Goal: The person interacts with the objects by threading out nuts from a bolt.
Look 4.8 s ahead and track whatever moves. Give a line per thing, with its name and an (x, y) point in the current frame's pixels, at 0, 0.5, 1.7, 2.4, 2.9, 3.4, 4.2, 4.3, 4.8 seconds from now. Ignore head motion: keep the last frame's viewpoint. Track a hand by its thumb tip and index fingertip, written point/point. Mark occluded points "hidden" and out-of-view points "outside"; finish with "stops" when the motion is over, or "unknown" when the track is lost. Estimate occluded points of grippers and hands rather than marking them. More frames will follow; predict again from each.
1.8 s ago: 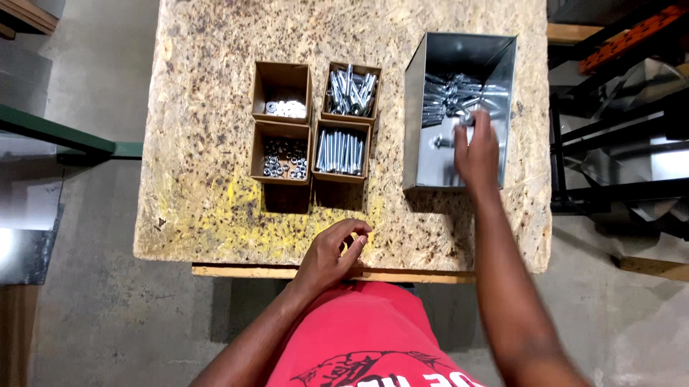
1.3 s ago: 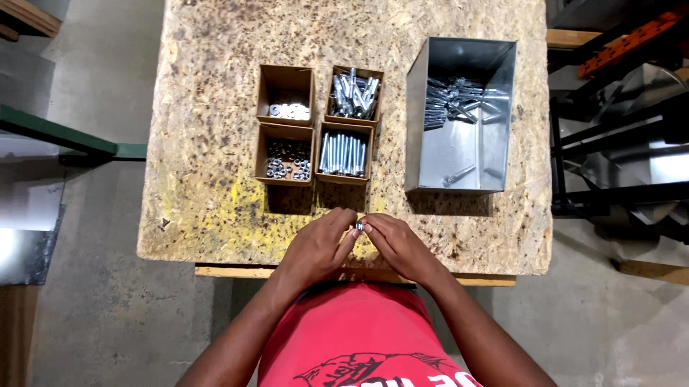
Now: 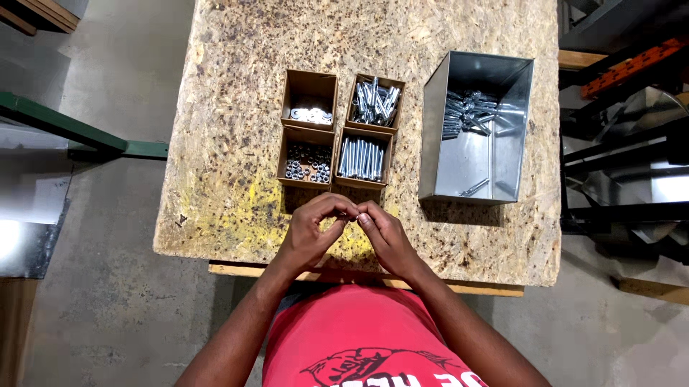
steel anchor bolt: (355, 216) (346, 212) (348, 207) (356, 213) (373, 195) (377, 214) (378, 157) (369, 151) hidden
metal anchor sleeve: hidden hidden hidden hidden (371, 193) (381, 85) hidden hidden hidden
left hand: (347, 217)/(354, 214) (342, 203)/(345, 194) (345, 210)/(350, 198) (336, 120)/(333, 92) (379, 200)/(380, 198) (385, 93)/(382, 91) (338, 181)/(342, 175) (337, 184)/(341, 178) (347, 195)/(353, 182)
right hand: (363, 210)/(350, 216) (346, 215)/(337, 215) (347, 205)/(332, 205) (359, 213)/(348, 211) (381, 206)/(378, 181) (377, 222)/(375, 209) (367, 162)/(371, 151) (361, 158)/(365, 144) (413, 153)/(409, 146)

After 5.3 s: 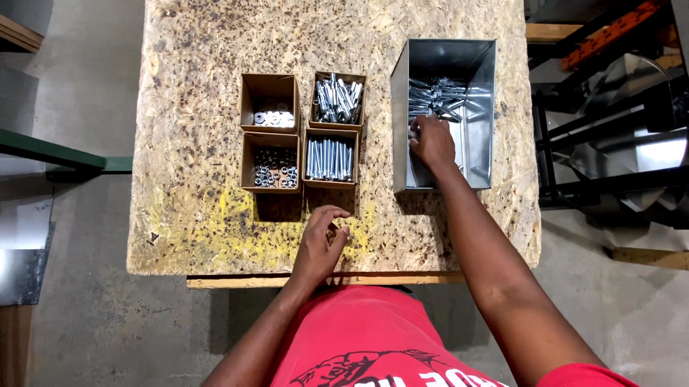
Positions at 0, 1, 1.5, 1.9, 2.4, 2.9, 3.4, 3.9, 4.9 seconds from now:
steel anchor bolt: (415, 129) (351, 215) (345, 229) (335, 238) (331, 243) (320, 250) (307, 246) (297, 238) (294, 218)
small hex nut: hidden (348, 215) (343, 228) (333, 238) (324, 240) (315, 243) (305, 245) (295, 238) hidden
left hand: (344, 227)/(346, 214) (346, 217)/(345, 214) (341, 235)/(334, 240) (334, 247)/(332, 244) (326, 246)/(328, 257) (316, 251)/(318, 246) (293, 243)/(301, 231) (285, 233)/(290, 229) (291, 227)/(300, 210)
right hand: (411, 139)/(413, 125) (356, 208)/(359, 227) (351, 226)/(352, 239) (340, 234)/(339, 248) (336, 242)/(333, 250) (324, 247)/(320, 256) (312, 242)/(306, 251) (302, 238)/(294, 246) (302, 219)/(293, 229)

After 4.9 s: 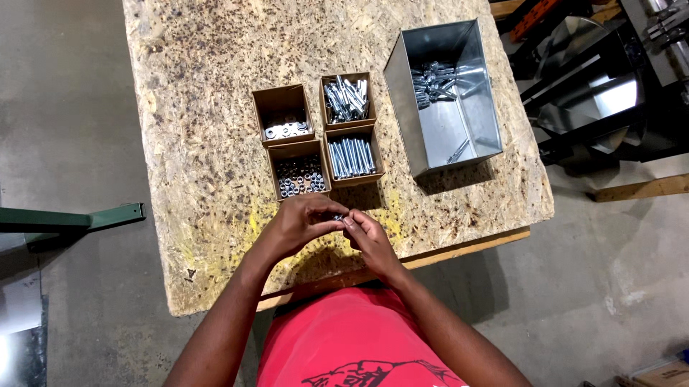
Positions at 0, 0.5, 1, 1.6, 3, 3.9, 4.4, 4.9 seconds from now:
steel anchor bolt: (341, 218) (335, 217) (348, 188) (355, 197) (349, 151) hidden hidden hidden
steel anchor bolt: (459, 151) (459, 151) (459, 151) (459, 151) (459, 151) (451, 158) (431, 130) (383, 215)
metal anchor sleeve: hidden (335, 217) (348, 186) (335, 121) hidden hidden hidden hidden
left hand: (344, 226)/(347, 209) (298, 127)/(295, 119) (342, 198)/(344, 186) (337, 105)/(334, 105) (321, 199)/(329, 199) (362, 228)/(370, 228) (363, 224)/(371, 221) (379, 215)/(378, 210)
right hand: (347, 219)/(339, 231) (340, 216)/(330, 224) (354, 199)/(342, 189) (358, 204)/(354, 190) (347, 156)/(350, 146) (455, 153)/(447, 150) (429, 146)/(429, 143) (389, 212)/(381, 225)

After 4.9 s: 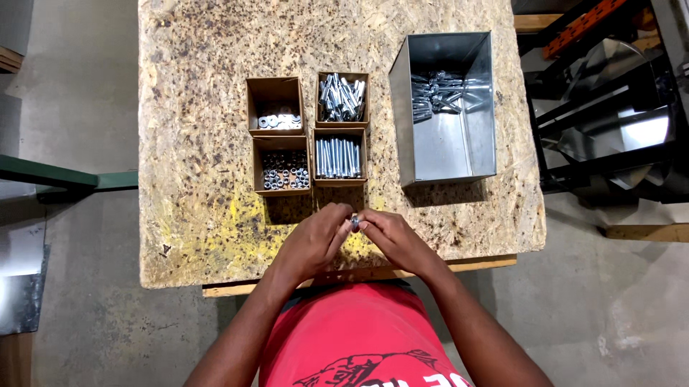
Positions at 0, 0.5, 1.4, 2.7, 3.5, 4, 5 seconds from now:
steel anchor bolt: (355, 221) (346, 216) (330, 217) (322, 218) (324, 219) (334, 220) (337, 221)
small hex nut: (354, 220) (345, 219) (329, 216) hidden (322, 216) (299, 185) hidden
left hand: (351, 221)/(353, 215) (345, 216)/(342, 228) (317, 221)/(324, 206) (323, 211)/(313, 222) (320, 217)/(328, 211) (310, 193)/(310, 167) (288, 113)/(290, 92)
right hand: (364, 219)/(355, 230) (347, 219)/(346, 227) (338, 218)/(329, 223) (325, 225)/(314, 229) (333, 225)/(322, 225) (341, 225)/(329, 223) (342, 227)/(329, 224)

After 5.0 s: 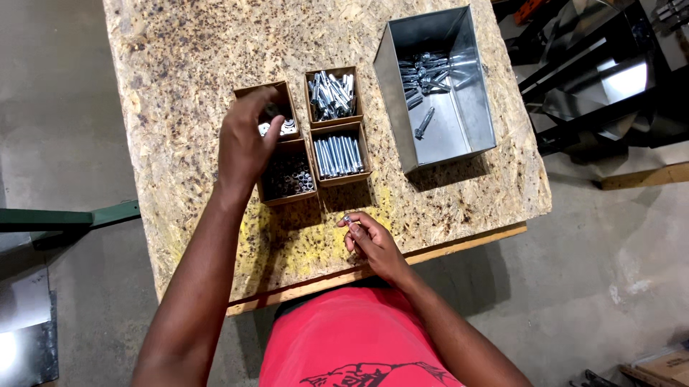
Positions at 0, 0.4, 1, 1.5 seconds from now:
steel anchor bolt: (348, 220) (363, 210) (378, 208) (373, 199)
metal anchor sleeve: (348, 219) (362, 208) (347, 122) (323, 77)
left hand: (282, 121)/(279, 99) (357, 203)/(363, 200) (351, 113)/(340, 85) (333, 79)/(317, 66)
right hand: (352, 225)/(340, 224) (367, 222)/(357, 202) (371, 213)/(372, 183) (371, 205)/(366, 196)

